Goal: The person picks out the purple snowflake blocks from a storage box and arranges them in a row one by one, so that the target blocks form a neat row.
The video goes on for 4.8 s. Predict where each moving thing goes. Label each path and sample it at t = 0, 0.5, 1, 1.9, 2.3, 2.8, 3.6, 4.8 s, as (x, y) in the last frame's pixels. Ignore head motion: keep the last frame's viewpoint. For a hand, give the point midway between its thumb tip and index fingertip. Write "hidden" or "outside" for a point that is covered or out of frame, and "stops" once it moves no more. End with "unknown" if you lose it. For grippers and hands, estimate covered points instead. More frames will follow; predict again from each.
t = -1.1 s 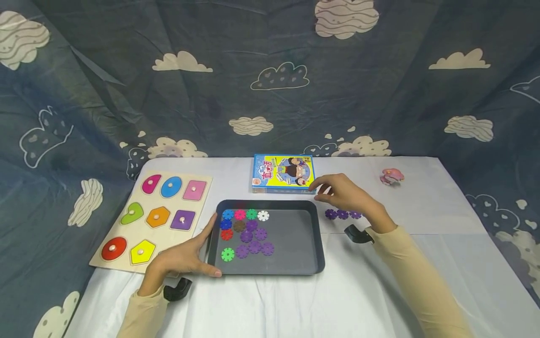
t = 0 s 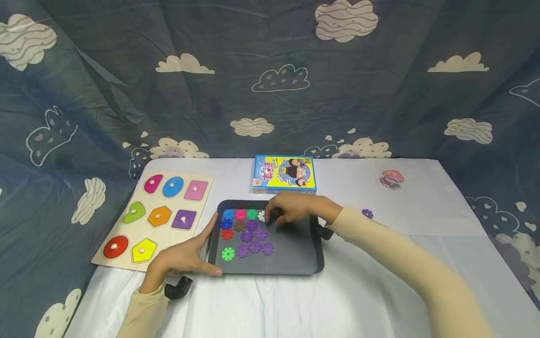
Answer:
purple snowflake block: (261, 234) (261, 234) (259, 235) (260, 234) (264, 228) (278, 222) (320, 203) (372, 210)
right hand: (279, 223) (271, 228) (270, 233) (272, 234) (273, 231) (284, 219) (328, 201) (380, 208)

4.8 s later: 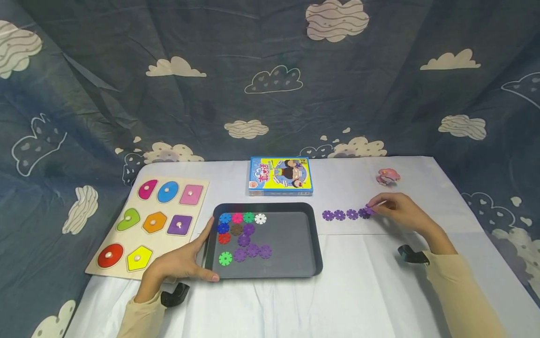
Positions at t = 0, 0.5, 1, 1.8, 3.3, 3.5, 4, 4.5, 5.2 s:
right hand: (376, 207) (382, 211) (381, 210) (382, 204) (333, 201) (325, 204) (302, 214) (286, 224) (275, 246)

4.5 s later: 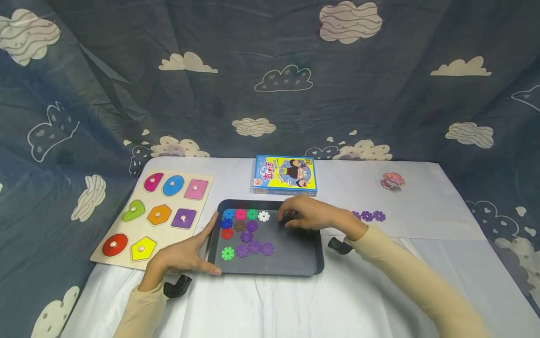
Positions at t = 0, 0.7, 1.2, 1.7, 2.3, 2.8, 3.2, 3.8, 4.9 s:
purple snowflake block: (267, 249) (267, 249) (267, 249) (267, 249) (267, 248) (268, 246) (275, 238) (286, 220) (348, 200)
right hand: (290, 223) (278, 244) (277, 249) (278, 248) (276, 251) (280, 249) (282, 240) (292, 221) (353, 201)

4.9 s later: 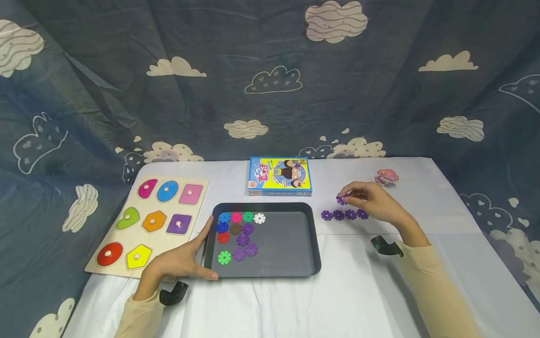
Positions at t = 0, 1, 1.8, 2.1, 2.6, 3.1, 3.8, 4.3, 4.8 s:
purple snowflake block: (343, 199) (386, 204) (387, 211) stops
right hand: (348, 199) (393, 201) (394, 209) (393, 209) (394, 209) (391, 204) (362, 191) (333, 187) (300, 195)

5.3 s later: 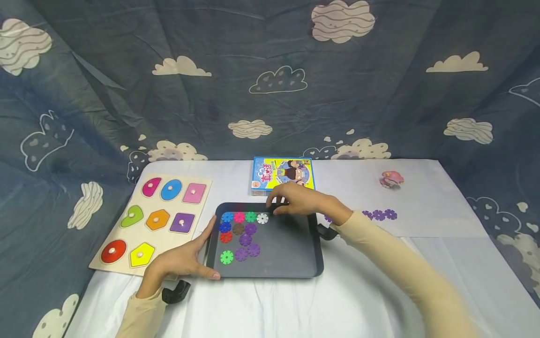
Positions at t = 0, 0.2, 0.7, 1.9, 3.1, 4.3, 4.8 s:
purple snowflake block: (251, 229) (251, 229) (251, 229) (251, 227) (303, 201) (391, 206) (404, 213)
right hand: (279, 210) (273, 214) (261, 225) (261, 232) (309, 200) (398, 202) (410, 210)

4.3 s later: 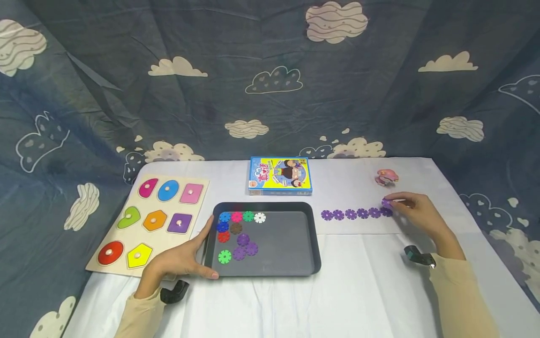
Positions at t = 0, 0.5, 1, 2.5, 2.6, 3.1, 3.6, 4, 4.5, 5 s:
purple snowflake block: (386, 204) (399, 210) stops
right hand: (393, 200) (405, 208) (405, 207) (387, 195) (382, 193) (350, 187) (316, 191) (293, 202) (267, 217) (253, 232)

